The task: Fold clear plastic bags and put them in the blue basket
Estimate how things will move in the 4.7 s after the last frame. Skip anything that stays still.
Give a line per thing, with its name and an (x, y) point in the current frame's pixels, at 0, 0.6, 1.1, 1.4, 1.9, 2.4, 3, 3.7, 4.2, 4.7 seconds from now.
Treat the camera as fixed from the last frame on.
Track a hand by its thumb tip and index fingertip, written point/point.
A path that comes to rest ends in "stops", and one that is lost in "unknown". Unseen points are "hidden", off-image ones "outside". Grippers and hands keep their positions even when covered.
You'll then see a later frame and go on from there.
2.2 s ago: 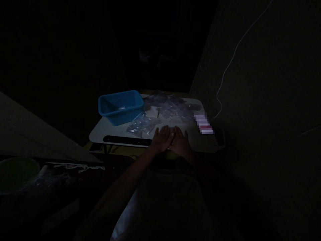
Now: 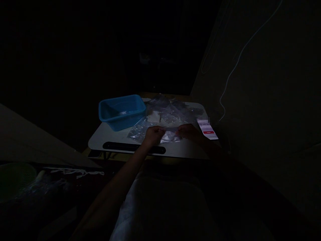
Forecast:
folded clear plastic bag: (170, 135) (140, 102) (114, 106) (118, 112) (121, 117) (121, 114) stops
clear plastic bag: hidden hidden hidden hidden hidden hidden (167, 119) (165, 127) (169, 132) (170, 131)
left hand: (166, 130)/(165, 131) (134, 101)/(135, 101) (95, 110)/(106, 108) (111, 114)/(115, 115) (111, 114)/(114, 114) unknown
right hand: (176, 133)/(179, 135) (150, 104)/(152, 106) (127, 108)/(128, 107) (128, 116)/(127, 114) (130, 115)/(129, 116) (147, 98)/(142, 94) (162, 131)/(158, 128) (168, 133)/(163, 129) (179, 134)/(175, 130) (177, 134)/(175, 136)

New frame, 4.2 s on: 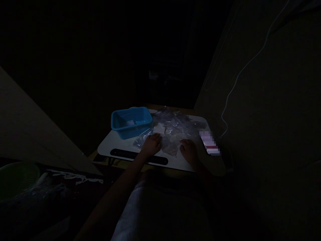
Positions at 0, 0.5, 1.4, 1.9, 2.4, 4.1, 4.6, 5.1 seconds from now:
clear plastic bag: (172, 143) (173, 142) (176, 140) (176, 142) (179, 146) (175, 146) (180, 148) (183, 150)
left hand: (161, 143)/(163, 138) (164, 148)/(165, 141) (164, 147)/(165, 138) (163, 142)/(165, 138) (168, 151)/(175, 136) (169, 144)/(168, 130) (167, 138)/(165, 126) (170, 143)/(172, 139)
right hand: (182, 146)/(178, 142) (180, 146)/(178, 147) (187, 148)/(187, 142) (187, 153)/(183, 151) (187, 166)/(183, 167) (188, 149)/(186, 147) unknown

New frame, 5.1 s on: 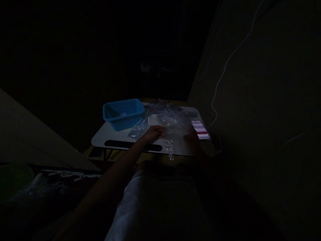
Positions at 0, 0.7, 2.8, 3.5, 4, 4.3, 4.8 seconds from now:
clear plastic bag: (176, 139) (169, 133) (173, 140) (169, 131) (170, 133) (171, 133) (170, 136)
left hand: (163, 133)/(165, 129) (163, 125)/(162, 119) (164, 133)/(167, 127) (159, 130)/(159, 121) (162, 129)/(164, 128) (164, 134)/(166, 125) (161, 134)/(165, 123)
right hand: (185, 135)/(186, 124) (175, 137)/(170, 131) (182, 130)/(179, 131) (179, 129)/(182, 134) (178, 130)/(182, 135) (178, 131)/(180, 135) (178, 129)/(178, 132)

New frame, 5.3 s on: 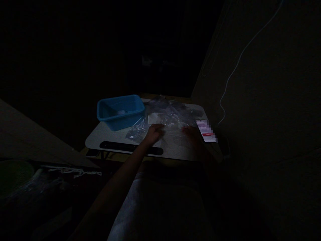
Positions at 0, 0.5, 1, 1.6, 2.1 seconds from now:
clear plastic bag: (173, 131) (171, 125) (175, 130) (176, 129) (174, 130)
left hand: (162, 131)/(166, 127) (159, 127)/(151, 114) (184, 148)/(185, 141) (173, 143)/(174, 136) (172, 143)/(172, 136)
right hand: (183, 128)/(182, 130) (184, 128)/(183, 124) (192, 128)/(188, 124) (182, 144)/(180, 136) (182, 145)/(180, 137)

